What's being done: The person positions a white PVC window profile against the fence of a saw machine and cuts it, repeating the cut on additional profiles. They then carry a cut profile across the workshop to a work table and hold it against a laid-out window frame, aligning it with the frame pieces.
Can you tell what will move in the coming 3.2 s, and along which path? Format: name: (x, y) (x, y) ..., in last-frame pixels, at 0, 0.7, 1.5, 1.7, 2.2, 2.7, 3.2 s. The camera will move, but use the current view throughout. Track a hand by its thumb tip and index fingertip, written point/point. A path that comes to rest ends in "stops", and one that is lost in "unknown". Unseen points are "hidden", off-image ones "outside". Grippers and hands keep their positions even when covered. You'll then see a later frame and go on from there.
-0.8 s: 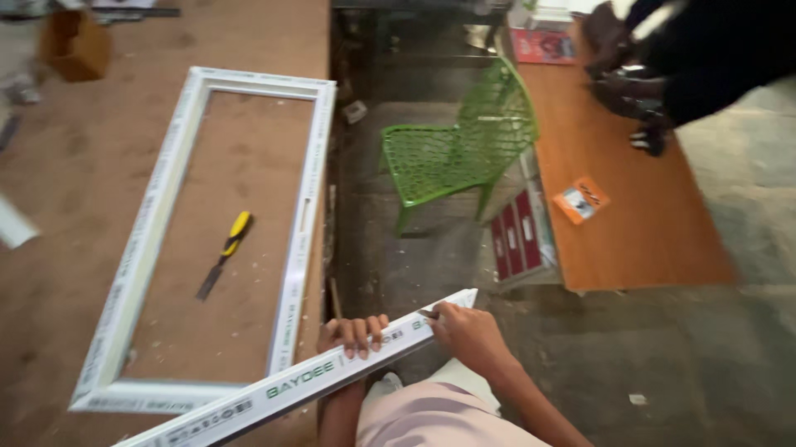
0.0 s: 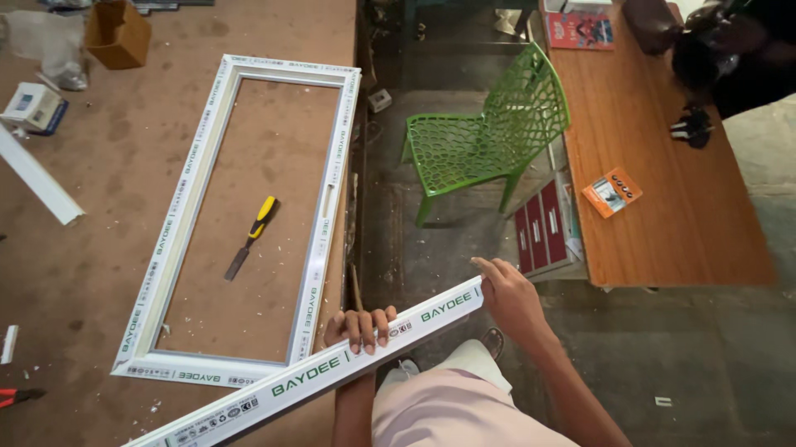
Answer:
white mitre-cut PVC profile: (302, 377) (351, 342) (508, 402) (514, 400) (483, 370) (482, 378) (474, 383)
small metal blade: (479, 263) (557, 308) (668, 418) (675, 415) hidden hidden hidden
left hand: (341, 311)/(355, 352) (401, 297)/(405, 335) (545, 346)/(564, 424) (559, 359)/(563, 439) (531, 346)/(536, 411) (534, 350)/(533, 424) (520, 348)/(530, 416)
right hand: (484, 279)/(476, 261) (556, 320)/(555, 302) (681, 436)/(677, 418) (678, 441)/(676, 424) (605, 435)/(602, 416) (603, 434)/(599, 413) (597, 433)/(589, 413)

